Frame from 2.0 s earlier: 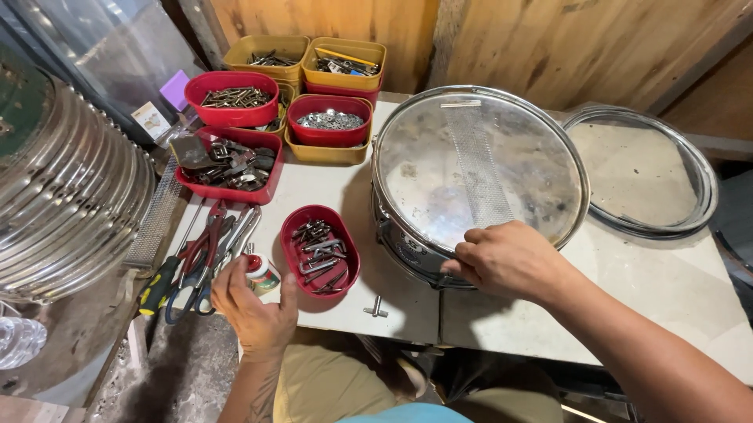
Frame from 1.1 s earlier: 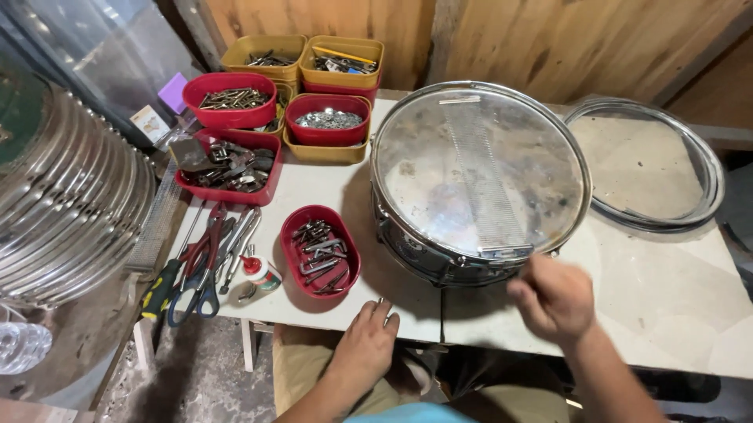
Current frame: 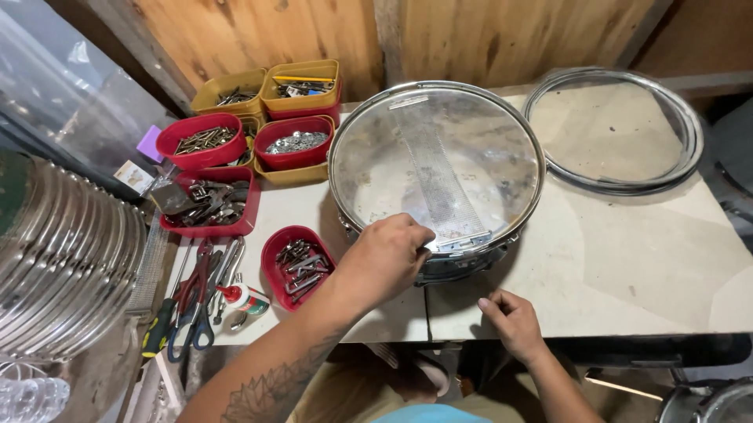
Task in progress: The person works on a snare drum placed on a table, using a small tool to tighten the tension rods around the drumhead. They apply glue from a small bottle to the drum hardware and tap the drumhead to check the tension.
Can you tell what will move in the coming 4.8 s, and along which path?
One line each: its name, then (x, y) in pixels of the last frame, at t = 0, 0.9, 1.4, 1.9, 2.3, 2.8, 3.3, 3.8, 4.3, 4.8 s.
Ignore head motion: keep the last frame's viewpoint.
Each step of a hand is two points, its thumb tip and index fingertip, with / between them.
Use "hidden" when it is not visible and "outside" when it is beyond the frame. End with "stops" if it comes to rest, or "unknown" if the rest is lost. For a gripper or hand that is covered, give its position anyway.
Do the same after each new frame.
T-shaped metal drum key: hidden (411, 247) (415, 263) (424, 256) stops
left hand: (428, 254)/(426, 248) (438, 260)/(405, 265) (422, 276)/(427, 274) (443, 267)/(402, 258) (440, 262)/(404, 244) (390, 273)/(402, 283) (437, 266)/(403, 245) (385, 275)/(405, 282) (419, 268)/(429, 259) (423, 257)/(395, 258)

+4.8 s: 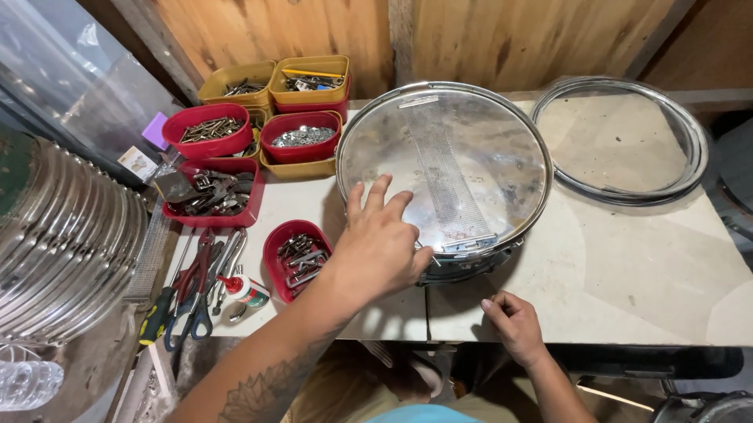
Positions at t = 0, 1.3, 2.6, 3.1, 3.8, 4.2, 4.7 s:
left hand: (432, 256)/(402, 255) (414, 262)/(427, 266) (434, 264)/(436, 243) (427, 256)/(431, 242) (433, 263)/(437, 240) (411, 257)/(442, 253) (426, 269)/(438, 247)

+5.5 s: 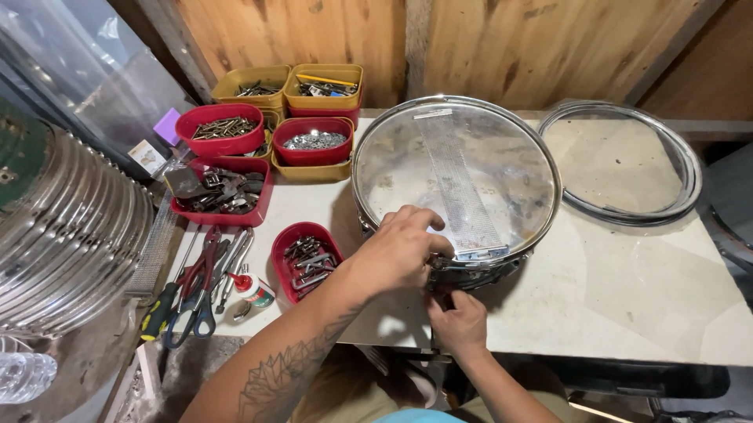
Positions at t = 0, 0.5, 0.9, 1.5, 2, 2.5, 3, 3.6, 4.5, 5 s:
T-shaped metal drum key: (437, 261) hidden hidden hidden (360, 305) (379, 320) (387, 317) (390, 308) stops
small white bottle with red nozzle: (253, 289) (253, 289) (253, 289) (253, 289) (253, 289) (253, 289) (253, 289) (250, 290) (239, 297) (231, 301)
left hand: (424, 269)/(450, 255) (431, 267)/(437, 268) (445, 268)/(437, 263) (400, 228)/(412, 225) (356, 302)/(360, 292) (366, 328)/(371, 321) (363, 328)/(362, 320) (259, 306)/(220, 290) (250, 300)/(218, 291) (242, 304)/(208, 296)
right hand: (429, 294)/(442, 299) (429, 292)/(439, 299) (429, 294)/(434, 292) (428, 296)/(423, 287) (451, 299)/(464, 301) (471, 327)/(492, 333) (385, 319)/(390, 310) (323, 266)/(322, 270) (316, 295)/(308, 297) (292, 282)/(283, 270)

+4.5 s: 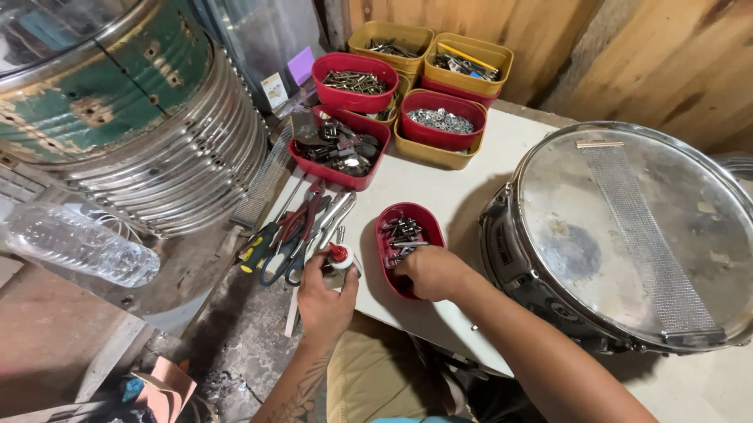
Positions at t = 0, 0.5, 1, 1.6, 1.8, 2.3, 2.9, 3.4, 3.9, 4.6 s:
small white bottle with red nozzle: (340, 261) (334, 262) (364, 272) (414, 287) (408, 290) (437, 295) (460, 297) (468, 295) (471, 290) (475, 290)
metal tension rod: hidden (401, 256) (504, 256) (543, 273) stops
left hand: (355, 268)/(329, 251) (350, 272)/(323, 254) (376, 280)/(353, 250) (424, 304)/(404, 265) (420, 306)/(400, 268) (455, 313)/(437, 270) (471, 314)/(460, 274) (472, 314)/(473, 276) (474, 308)/(478, 270) (476, 308)/(484, 273)
right hand: (414, 283)/(404, 282) (408, 268)/(400, 252) (519, 266)/(508, 257) (554, 276)/(544, 268) (554, 275)/(558, 279) (558, 284)/(544, 279) (554, 270)/(550, 268) stops

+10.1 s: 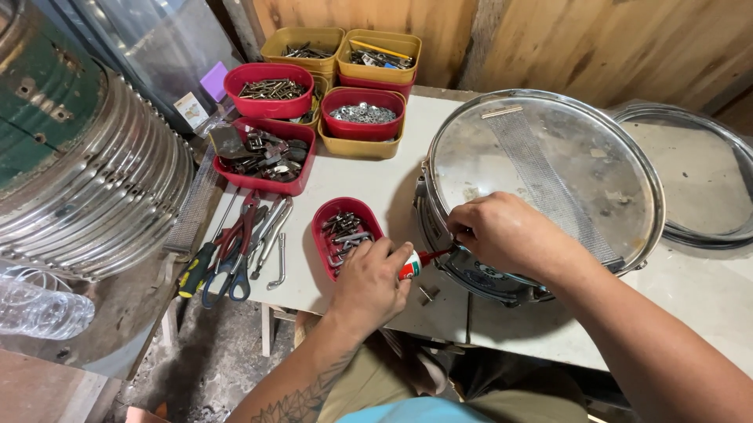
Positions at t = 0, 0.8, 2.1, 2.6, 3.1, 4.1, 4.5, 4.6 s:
T-shaped metal drum key: (427, 295) (427, 295) hidden hidden (480, 222) (491, 222) (493, 228) (495, 230)
small white bottle with red nozzle: (409, 266) (308, 263) (300, 262) stops
left hand: (404, 284)/(410, 250) (317, 261)/(283, 249) (427, 304)/(426, 299) (421, 281)/(414, 281) (461, 213)/(459, 200) (476, 227)/(471, 215) (478, 239)/(471, 227) (476, 240)/(474, 227)
right hand: (460, 240)/(462, 237) (460, 240)/(460, 235) (441, 229)/(484, 242) (521, 269)/(538, 283) (482, 342)/(493, 353) (475, 337)/(484, 345) (480, 337)/(492, 345) (483, 336)/(494, 341)

